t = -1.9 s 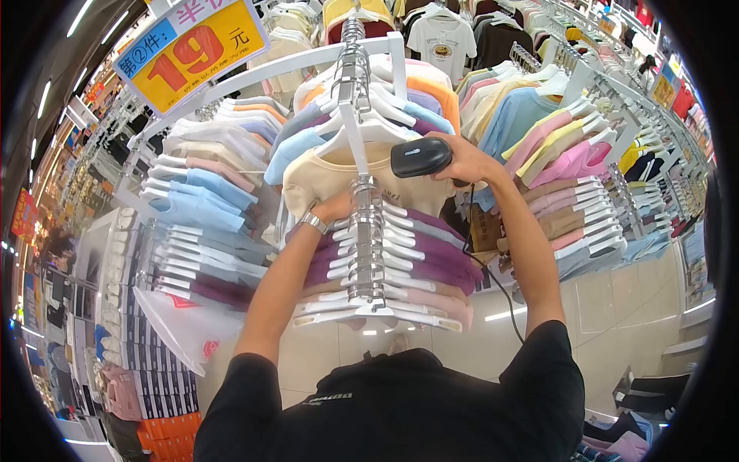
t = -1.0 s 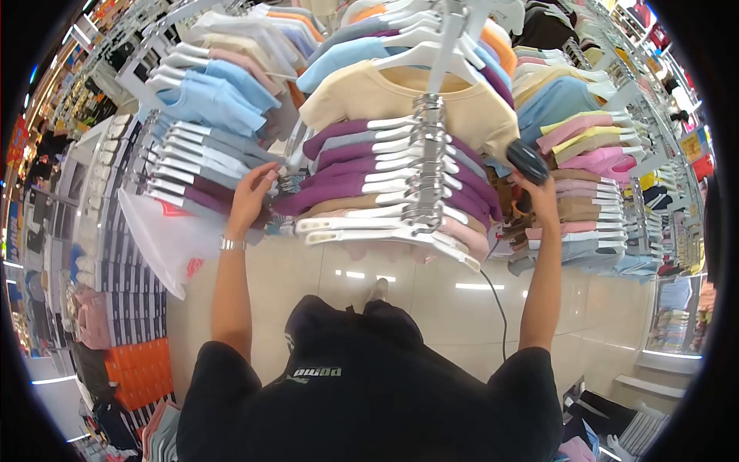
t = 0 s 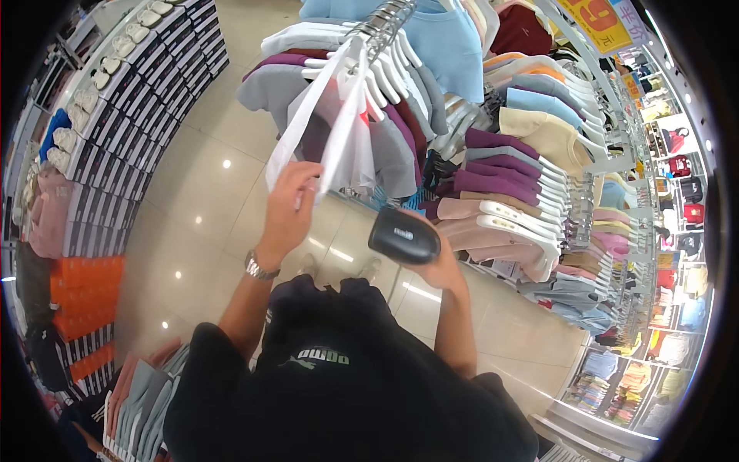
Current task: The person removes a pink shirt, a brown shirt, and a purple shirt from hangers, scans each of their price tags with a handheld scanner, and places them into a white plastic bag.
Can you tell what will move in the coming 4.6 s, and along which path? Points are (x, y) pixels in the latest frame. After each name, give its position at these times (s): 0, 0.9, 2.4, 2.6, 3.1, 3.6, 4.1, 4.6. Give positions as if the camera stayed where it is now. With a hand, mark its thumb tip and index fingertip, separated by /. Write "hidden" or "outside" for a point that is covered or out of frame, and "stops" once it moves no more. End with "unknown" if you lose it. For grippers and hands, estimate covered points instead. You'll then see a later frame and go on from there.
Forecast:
black and orange barcode scanner: (405, 237) (427, 222) (567, 266) (562, 268) (556, 270) (550, 273) (547, 292) (529, 303)
pink shirt: (485, 240) (485, 240) (502, 248) (497, 249) (465, 246) (452, 238) (451, 252) (431, 274)
white plastic bag: (327, 133) (341, 128) (338, 153) stops
left hand: (311, 186)/(319, 170) (369, 204)/(376, 189) (517, 226)/(521, 214) (512, 219)/(521, 209) (477, 199)/(479, 193) (483, 224)/(480, 220) (493, 243)/(489, 242) (463, 269)/(458, 261)
right hand: (395, 263)/(399, 214) (411, 240)/(420, 221) (556, 270)/(559, 266) (549, 272)/(555, 267) (544, 276)/(550, 268) (539, 278)/(546, 270) (537, 291)/(540, 291) (519, 307)/(522, 305)

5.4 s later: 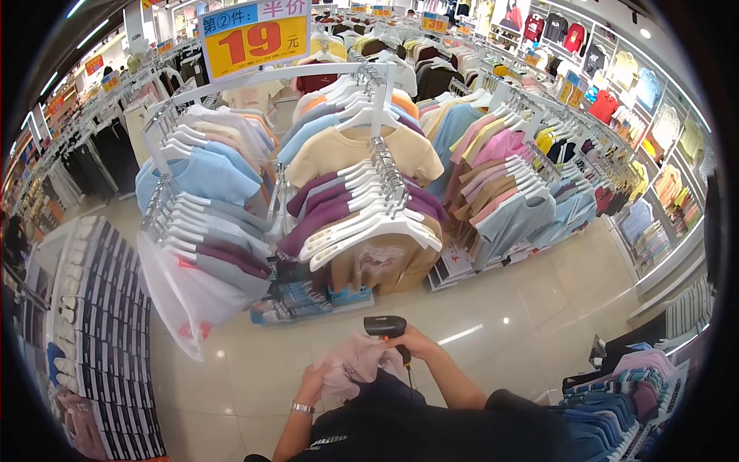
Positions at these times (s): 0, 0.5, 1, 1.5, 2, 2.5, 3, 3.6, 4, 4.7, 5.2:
black and orange barcode scanner: (387, 328) (444, 291) (420, 285) (405, 299) (418, 348) (428, 326) (401, 346) hidden hidden hidden hidden
pink shirt: (360, 362) (343, 382) (372, 357) (350, 360) (326, 361) (342, 356) (321, 362) (341, 373) (339, 369) (342, 377) (345, 368)
left hand: (326, 359)/(331, 359) (327, 351)/(341, 341) (374, 355)/(378, 344) unknown
right hand: (386, 347)/(381, 333) (440, 324)/(432, 308) (417, 305)/(419, 298) (399, 317)/(401, 312) (428, 369)/(399, 348) (441, 336)/(419, 322) (396, 364)/(384, 351) (358, 379)/(349, 366) (365, 374)/(354, 364) (396, 348)/(376, 344) (409, 334)/(386, 329)

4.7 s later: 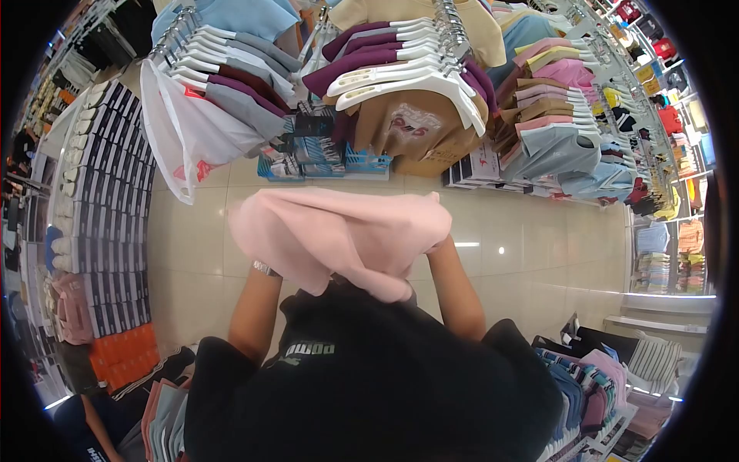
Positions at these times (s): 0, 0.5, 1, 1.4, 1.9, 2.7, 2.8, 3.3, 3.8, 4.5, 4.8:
black and orange barcode scanner: hidden hidden hidden hidden (347, 245) (435, 176) (419, 188) (433, 192) (437, 202) (440, 185) (476, 172)
pink shirt: (344, 237) (349, 226) (374, 217) (370, 216) (371, 209) (328, 243) (332, 242) (336, 245) (341, 234) (336, 222) (347, 202)
left hand: (264, 198)/(285, 178) (254, 194)/(280, 179) (271, 214)/(295, 202) (293, 218)/(297, 198) (354, 201)/(353, 185) (360, 208)/(367, 191) (361, 209)/(371, 192) (370, 207)/(380, 194) (371, 196)/(383, 186) (368, 195)/(385, 186) (318, 186)/(345, 181)
right hand: (413, 219)/(392, 208) (435, 205)/(409, 192) (450, 207)/(425, 193) (451, 206)/(425, 191) (346, 270)/(336, 240) (421, 184)/(423, 170) (405, 200)/(406, 187) (410, 216)/(414, 190) (424, 217)/(425, 201) (420, 214)/(421, 181) (457, 208)/(456, 160)

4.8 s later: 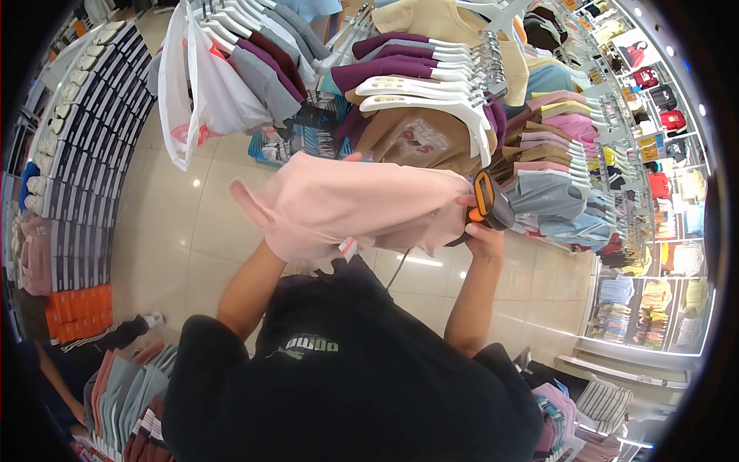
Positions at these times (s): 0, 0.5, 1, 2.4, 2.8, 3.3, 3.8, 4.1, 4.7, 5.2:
black and orange barcode scanner: (488, 204) (492, 213) (499, 219) (482, 215) (456, 232) (476, 212) (451, 219) (481, 216) (503, 218) (518, 218)
pink shirt: (360, 206) (380, 215) (410, 227) (358, 245) (349, 245) (336, 233) (334, 250) (351, 255) (364, 237) (416, 243)
left hand: (335, 183)/(361, 183) (289, 199)/(312, 204) (340, 234)/(340, 231) (386, 216)/(403, 229) (370, 211)/(390, 220) (365, 192)/(388, 201) (376, 226)/(398, 232) (348, 231)/(374, 237) (309, 207)/(339, 219) (334, 255)/(346, 236)
right hand: (465, 234)/(471, 188) (470, 247)/(470, 193) (473, 250)/(481, 197) (468, 241)/(463, 209) (447, 263)/(433, 222) (469, 239)/(453, 220) (440, 244)/(435, 216) (472, 235)/(467, 210) (496, 241)/(487, 213) (509, 245)/(500, 213)

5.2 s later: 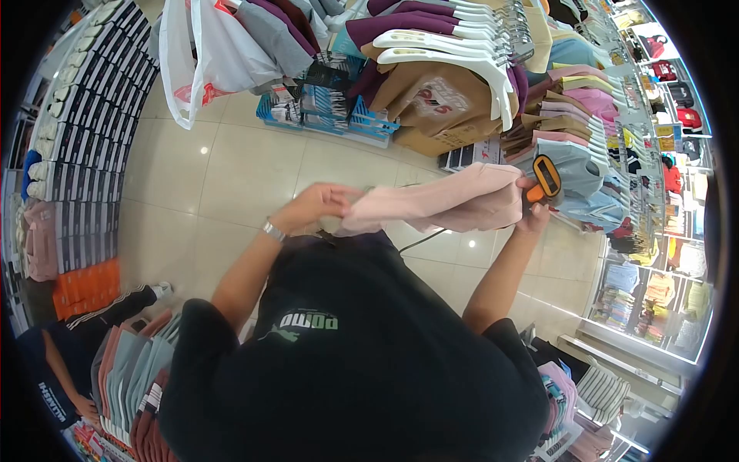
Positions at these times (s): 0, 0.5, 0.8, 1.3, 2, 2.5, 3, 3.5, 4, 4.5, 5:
black and orange barcode scanner: (543, 184) (542, 198) (588, 190) (488, 152) hidden hidden hidden hidden (430, 286) (467, 233) (501, 219)
pink shirt: (436, 202) (422, 187) (412, 165) (382, 190) (376, 193) (367, 186) (371, 195) (387, 204) (373, 203) (354, 188) (400, 199)
left hand: (349, 213)/(362, 194) (316, 138)/(330, 119) (310, 119)/(332, 108) (406, 183)/(423, 177) (378, 193)/(394, 187) (349, 181)/(363, 171) (310, 194)/(324, 179) (348, 209)/(356, 185) (349, 192)/(353, 160) (318, 162)/(332, 139) (357, 213)/(373, 170)
right hand: (534, 211)/(524, 177) (534, 225)/(525, 181) (578, 233)/(555, 172) (475, 162)/(474, 151) (396, 172)/(398, 171) (420, 176)/(417, 171) (419, 188)/(425, 185) (457, 184)/(443, 182) (470, 226)/(452, 216) (487, 244)/(468, 217) (514, 236)/(491, 193)

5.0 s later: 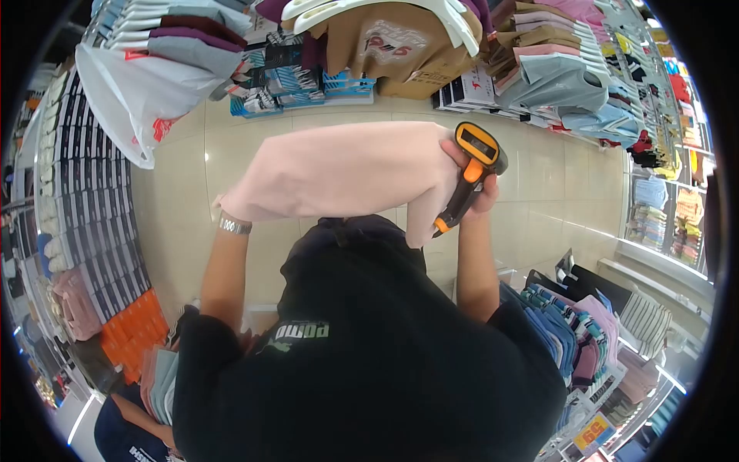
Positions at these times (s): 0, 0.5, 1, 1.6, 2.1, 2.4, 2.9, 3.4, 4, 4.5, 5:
black and orange barcode scanner: (476, 162) (474, 159) (454, 185) (466, 197) (497, 143) (501, 146) (502, 141) (436, 174) (412, 182) (414, 180) (443, 169)
pink shirt: (346, 171) (355, 166) (382, 197) (367, 192) (397, 149) (393, 160) (400, 145) (380, 170) (393, 186) (394, 175) (381, 170)
left hand: (310, 197)/(313, 148) (218, 149)/(259, 127) (308, 166)/(308, 168) (279, 165)/(292, 167) (272, 159)/(293, 139) (292, 151)/(295, 122) (291, 135)/(304, 125) (318, 116)/(340, 116) (388, 139)/(386, 131) (378, 139)/(376, 130) (333, 125)/(333, 114)
right hand: (496, 180)/(458, 133) (482, 168)/(454, 149) (463, 205)/(433, 179) (467, 221)/(451, 196) (495, 163)/(480, 139) (487, 163)/(479, 138) (496, 160)/(483, 135) (447, 196)/(444, 190) (419, 202)/(423, 196) (417, 201)/(420, 196) (439, 188)/(443, 185)

